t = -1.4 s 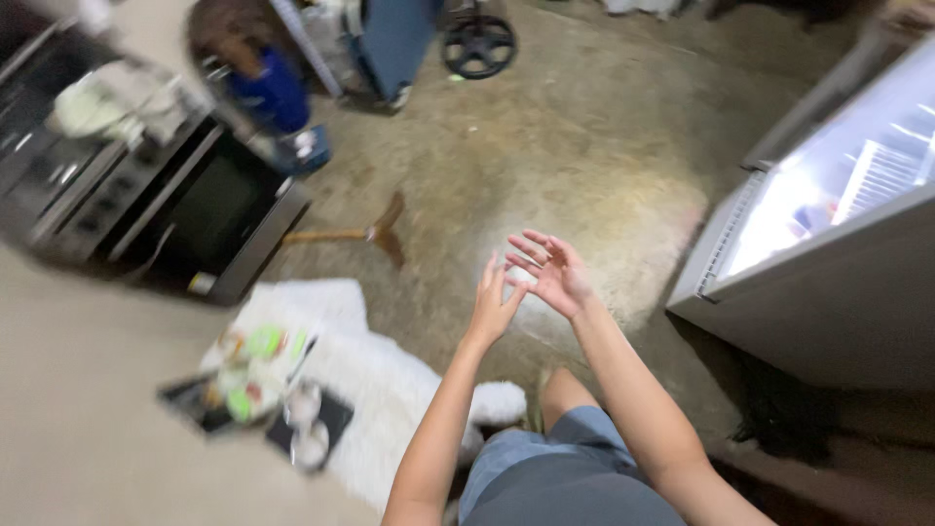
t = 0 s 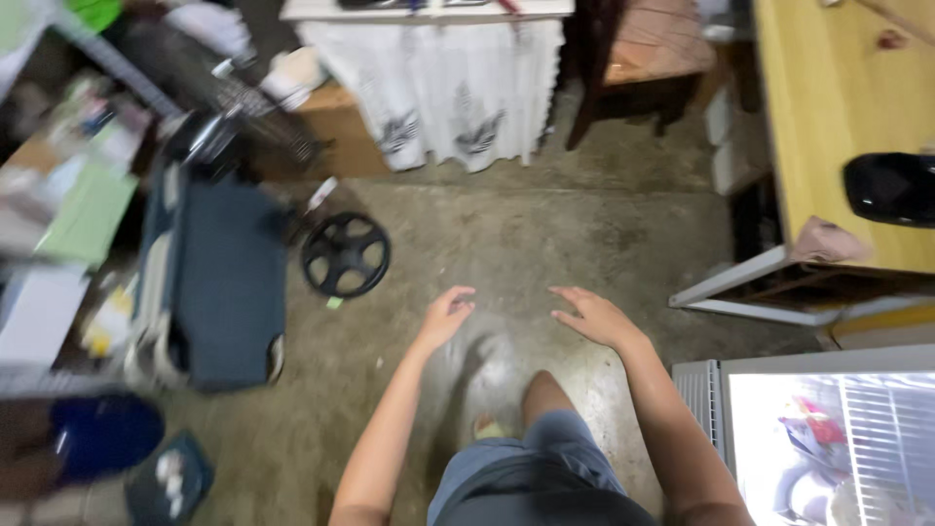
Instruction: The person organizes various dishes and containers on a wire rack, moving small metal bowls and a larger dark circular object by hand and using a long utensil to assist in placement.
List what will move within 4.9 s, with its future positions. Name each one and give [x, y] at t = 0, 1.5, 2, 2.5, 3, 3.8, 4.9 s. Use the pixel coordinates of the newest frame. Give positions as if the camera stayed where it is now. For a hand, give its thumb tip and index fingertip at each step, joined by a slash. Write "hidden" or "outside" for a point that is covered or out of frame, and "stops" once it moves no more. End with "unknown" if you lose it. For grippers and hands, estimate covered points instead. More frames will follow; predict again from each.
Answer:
long serrated knife with white handle: hidden [407, 39] [425, 43] [478, 77] [560, 15] outside outside
left hand: [470, 309]/[470, 293] [349, 27]/outside [348, 23]/outside [346, 29]/outside [337, 34]/outside [343, 6]/outside outside
right hand: [558, 321]/[558, 296] [410, 63]/[423, 50] [432, 73]/[445, 55] [512, 107]/[526, 98] [583, 48]/[584, 44] outside/[445, 14] outside

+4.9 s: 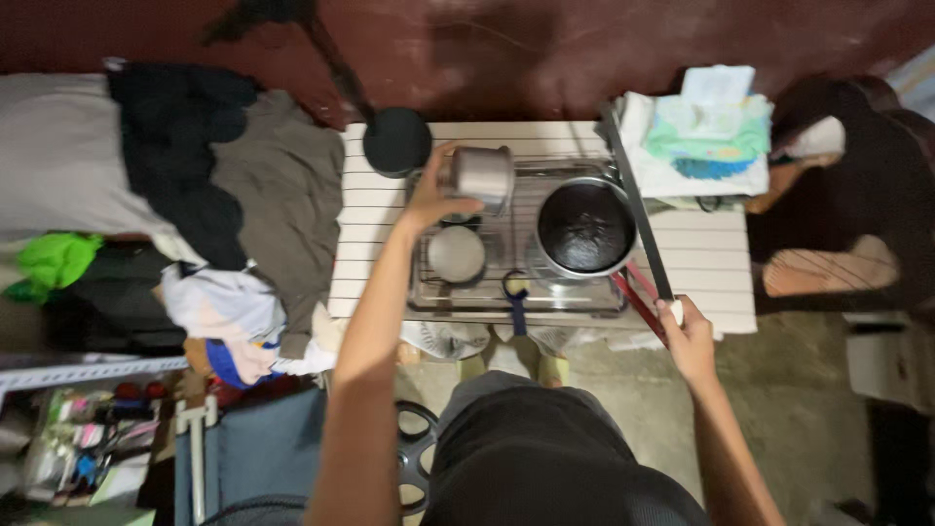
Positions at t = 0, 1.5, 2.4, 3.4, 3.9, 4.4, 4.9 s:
long serrated knife with white handle: [643, 226] [564, 236] [576, 212] [569, 257] [556, 255] [550, 260] [569, 219]
small round metal cake tin: [481, 175] [393, 235] [443, 184] [468, 142] [461, 155] [456, 170] [450, 181]
left hand: [477, 211]/[457, 146] [366, 224]/[388, 223] [424, 160]/[440, 169] [445, 130]/[465, 107] [440, 132]/[458, 114] [435, 152]/[455, 129] [429, 150]/[444, 147]
right hand: [661, 303]/[662, 317] [583, 255]/[604, 239] [619, 245]/[635, 219] [609, 261]/[616, 305] [593, 302]/[593, 267] [595, 316]/[601, 319] [621, 267]/[605, 224]

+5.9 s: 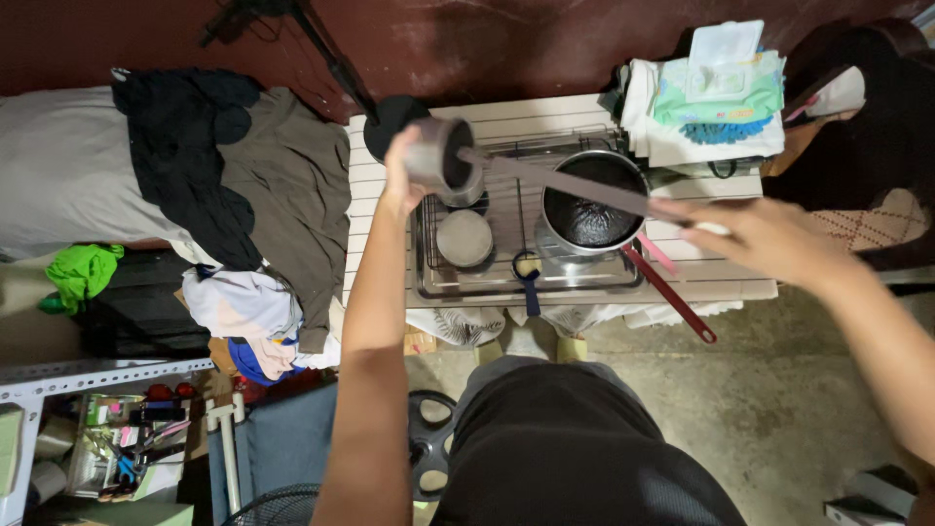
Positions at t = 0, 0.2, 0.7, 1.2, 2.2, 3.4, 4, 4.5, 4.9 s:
long serrated knife with white handle: [599, 193] [623, 170] [645, 188] [660, 198] [604, 192] [512, 167] [622, 192] [582, 196] [576, 203]
small round metal cake tin: [441, 156] [427, 147] [511, 148] [520, 155] [390, 179] [326, 241] [359, 230] stops
small round metal cake tin: [465, 187] [465, 187] [465, 187] [465, 187] [465, 187] [465, 187] [443, 178] [418, 173] [432, 187]
left hand: [409, 130]/[439, 136] [383, 145]/[423, 126] [525, 164]/[518, 117] [532, 177]/[537, 129] [346, 182]/[379, 157] [347, 208]/[334, 191] [449, 198]/[442, 142] [369, 172]/[406, 153] [390, 179]/[411, 169]
right hand: [686, 240]/[666, 211] [712, 235]/[697, 201] [711, 255]/[706, 206] [713, 273]/[717, 226] [645, 260]/[653, 196] [544, 232]/[555, 184] [623, 249]/[633, 233] [642, 240]/[649, 226] [636, 239]/[637, 217]

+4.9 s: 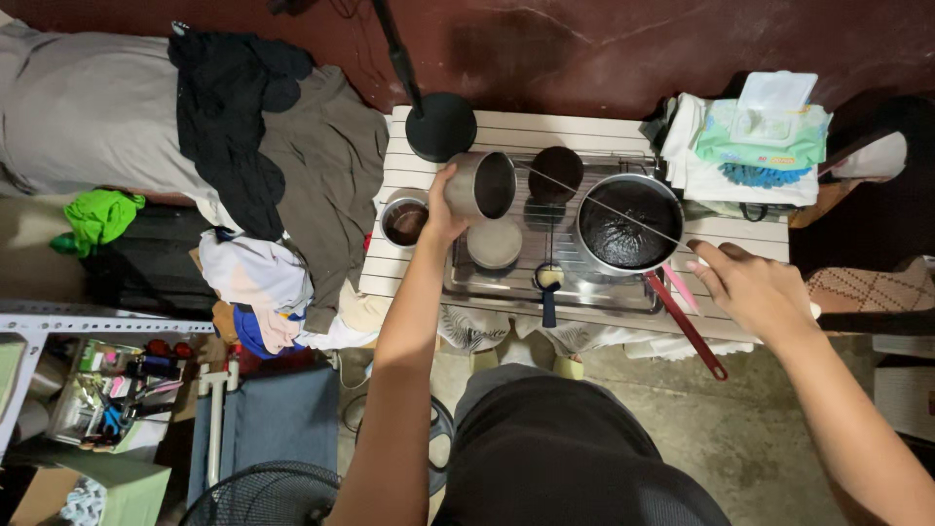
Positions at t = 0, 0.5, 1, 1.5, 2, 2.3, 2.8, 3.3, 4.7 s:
long serrated knife with white handle: [636, 222] [656, 228] [661, 223] [644, 208] [611, 243] [625, 250] [602, 238] [609, 228] [660, 211]
small round metal cake tin: [481, 186] [508, 186] [521, 186] [515, 151] [515, 139] [516, 134] [515, 141] [512, 148] [502, 175]
left hand: [448, 170]/[467, 164] [486, 169]/[495, 170] [508, 165]/[513, 165] [505, 120]/[514, 125] [501, 105]/[526, 92] [498, 111]/[522, 84] [504, 108]/[519, 94] [502, 117]/[523, 102] [525, 187]/[525, 145]
right hand: [694, 267]/[696, 245] [706, 273]/[711, 255] [703, 261]/[703, 241] [684, 244]/[685, 230] [650, 260]/[643, 279] [651, 252]/[635, 281] [637, 271]/[648, 254] [639, 253]/[623, 276] [722, 306]/[698, 239]

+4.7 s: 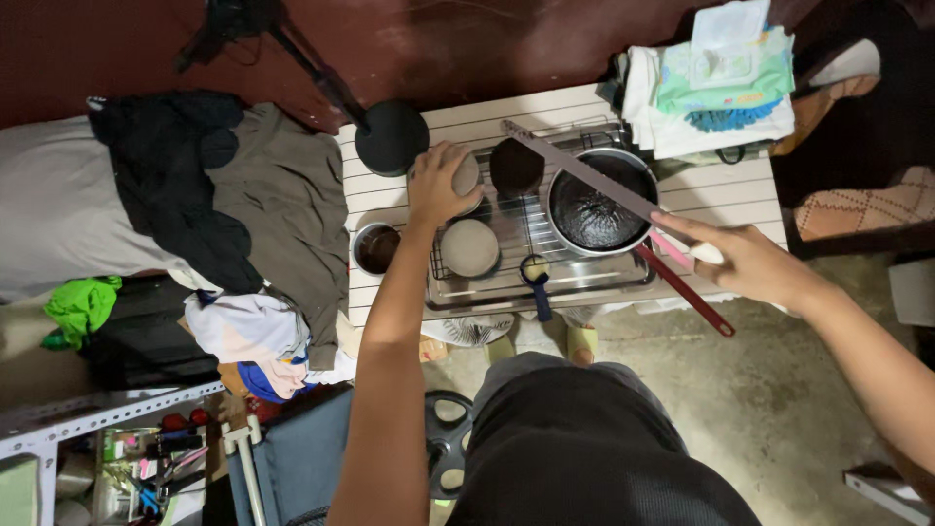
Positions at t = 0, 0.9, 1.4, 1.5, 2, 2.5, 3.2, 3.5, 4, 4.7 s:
long serrated knife with white handle: [614, 191] [624, 200] [625, 201] [622, 209] [616, 201] [575, 199] [546, 210] [541, 210] [562, 209] [600, 188]
small round metal cake tin: [457, 177] [455, 181] [450, 179] [454, 196] [433, 163] [319, 242] [355, 264] [355, 264] [359, 254] [354, 243]
left hand: [479, 190]/[467, 147] [474, 198]/[470, 158] [470, 193]/[456, 154] [470, 214]/[468, 171] [450, 169]/[433, 122] [283, 252]/[309, 229] [390, 281]/[335, 283] [393, 280]/[330, 274] [398, 273]/[330, 273] [493, 277]/[439, 232]
right hand: [697, 274]/[657, 212] [695, 285]/[663, 219] [689, 292]/[660, 228] [694, 291]/[659, 226] [691, 286]/[657, 223] [645, 274]/[621, 215] [596, 276]/[572, 219] [588, 277]/[567, 219] [606, 281]/[595, 233] [617, 263]/[631, 235]

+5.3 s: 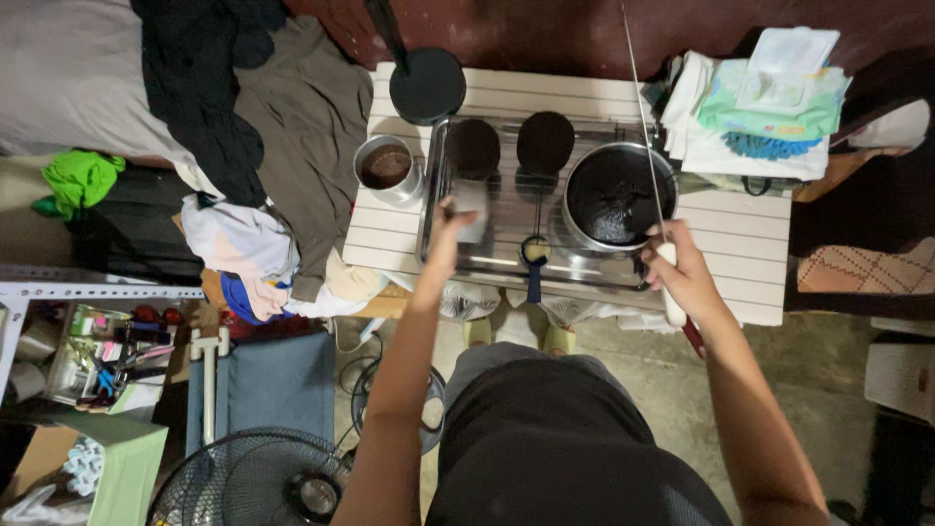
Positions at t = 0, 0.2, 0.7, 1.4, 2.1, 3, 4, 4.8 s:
long serrated knife with white handle: [652, 168] [612, 196] [581, 202] [569, 202] [592, 200] [581, 214] [557, 204] [588, 158]
shallow round metal cake tin: [470, 213] [457, 201] [426, 186] [434, 188] [447, 191] [460, 110] [455, 110] [457, 127]
left hand: [471, 214]/[456, 193] [420, 200]/[455, 185] [385, 171]/[417, 166] [399, 174]/[422, 173] [433, 172]/[440, 157] [446, 82]/[462, 72] [441, 97]/[452, 76] [442, 100]/[460, 83]
right hand: [648, 252]/[657, 229] [653, 241]/[653, 226] [640, 236]/[640, 221] [627, 234]/[627, 219] [633, 226]/[630, 214] [615, 234]/[606, 241] [593, 258]/[594, 258] [663, 209]/[614, 162]

